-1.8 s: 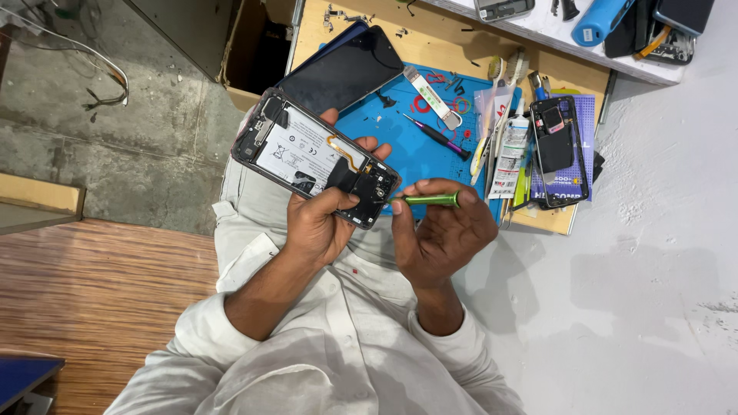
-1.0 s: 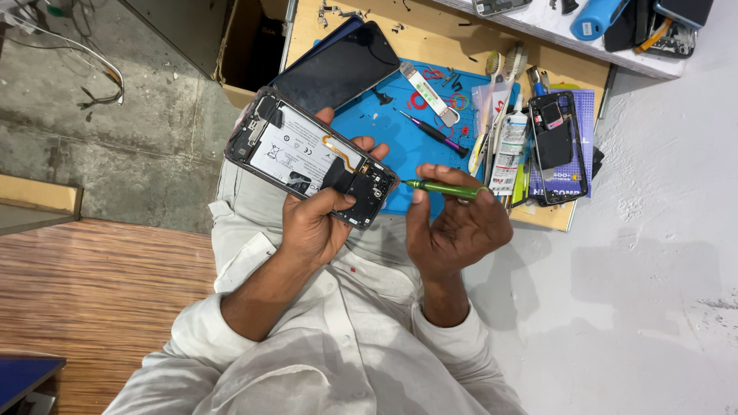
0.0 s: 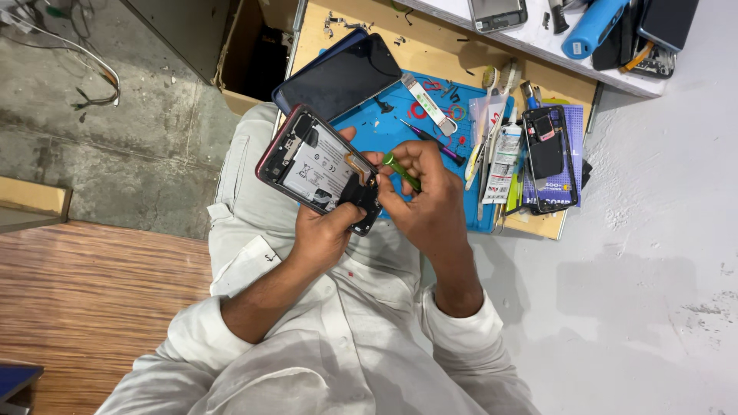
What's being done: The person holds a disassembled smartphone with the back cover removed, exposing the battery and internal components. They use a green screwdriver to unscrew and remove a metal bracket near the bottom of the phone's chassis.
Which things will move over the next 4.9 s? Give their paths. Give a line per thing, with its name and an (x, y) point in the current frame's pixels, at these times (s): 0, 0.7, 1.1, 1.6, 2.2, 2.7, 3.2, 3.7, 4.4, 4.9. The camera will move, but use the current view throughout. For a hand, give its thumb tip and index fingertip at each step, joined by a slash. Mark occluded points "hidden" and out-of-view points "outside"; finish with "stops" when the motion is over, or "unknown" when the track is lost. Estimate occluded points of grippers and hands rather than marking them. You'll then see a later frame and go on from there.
opened smartphone with exposed white battery: (319, 169) (317, 173) (316, 168) (312, 159) (317, 158) (315, 160) (312, 161) (318, 165) (296, 162) (290, 163)
green screwdriver: (402, 173) (368, 186) (373, 175) (381, 172) (379, 166) (376, 165) (369, 172) (372, 167) (398, 161) (396, 185)
left hand: (356, 215)/(347, 133) (343, 215)/(338, 146) (340, 205)/(334, 141) (340, 190)/(335, 130) (342, 194)/(339, 132) (342, 191)/(337, 132) (335, 200)/(333, 133) (338, 202)/(335, 137) (322, 203)/(312, 130) (322, 211)/(313, 126)
right hand: (380, 176)/(398, 156) (355, 186)/(373, 166) (355, 174)/(376, 154) (361, 170)/(384, 148) (358, 166)/(379, 139) (356, 167)/(378, 143) (352, 171)/(373, 156) (353, 176)/(374, 153) (388, 161)/(407, 141) (372, 188)/(396, 157)

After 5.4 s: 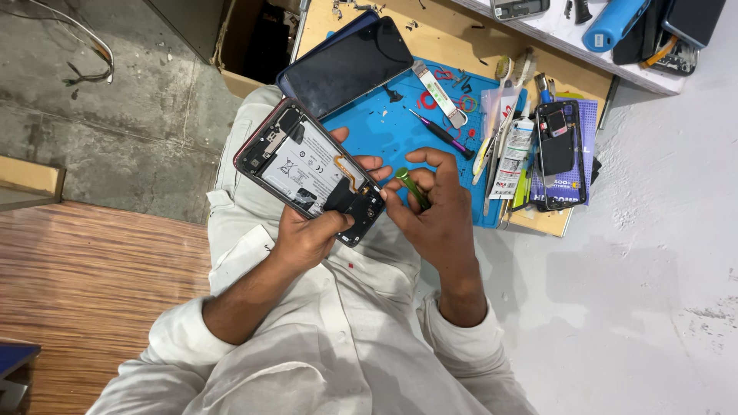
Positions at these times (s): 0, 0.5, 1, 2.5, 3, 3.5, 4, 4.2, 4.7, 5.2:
opened smartphone with exposed white battery: (309, 172) (325, 184) (338, 195) (284, 172) (295, 183) (310, 186) (302, 173) stops
green screwdriver: (413, 190) (401, 210) (386, 239) (424, 202) (408, 219) (394, 203) (463, 212) (443, 235) (439, 235) (436, 238)
left hand: (340, 225)/(339, 131) (354, 235)/(352, 149) (356, 246)/(369, 164) (312, 228)/(312, 121) (330, 239)/(328, 137) (337, 240)/(341, 147) (332, 226)/(326, 127) (337, 230)/(328, 130) stops
right hand: (386, 193)/(414, 159) (387, 213)/(405, 196) (390, 237)/(393, 228) (393, 205)/(408, 181) (383, 215)/(389, 210) (388, 203)/(390, 193) (459, 212)/(506, 194) (439, 227)/(492, 244) (431, 227)/(483, 243) (435, 239)/(490, 247)

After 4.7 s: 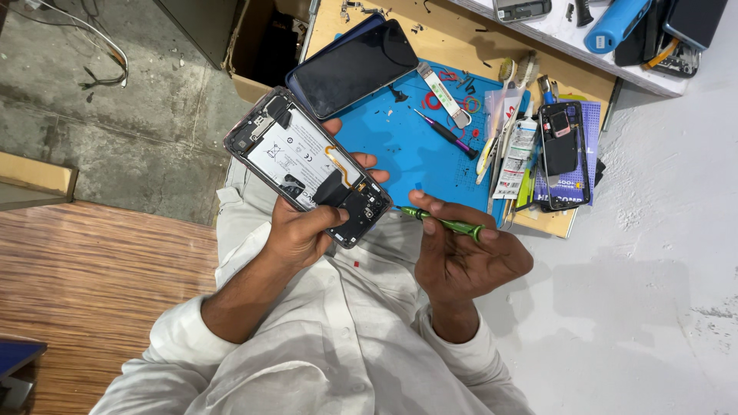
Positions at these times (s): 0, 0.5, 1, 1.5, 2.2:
green screwdriver: (439, 221) (436, 223) (418, 225) (409, 220) (429, 207)
right hand: (432, 215)/(482, 229) (436, 226)/(489, 230) (415, 225)/(461, 230) (390, 227)/(454, 216) (417, 210)/(459, 183)

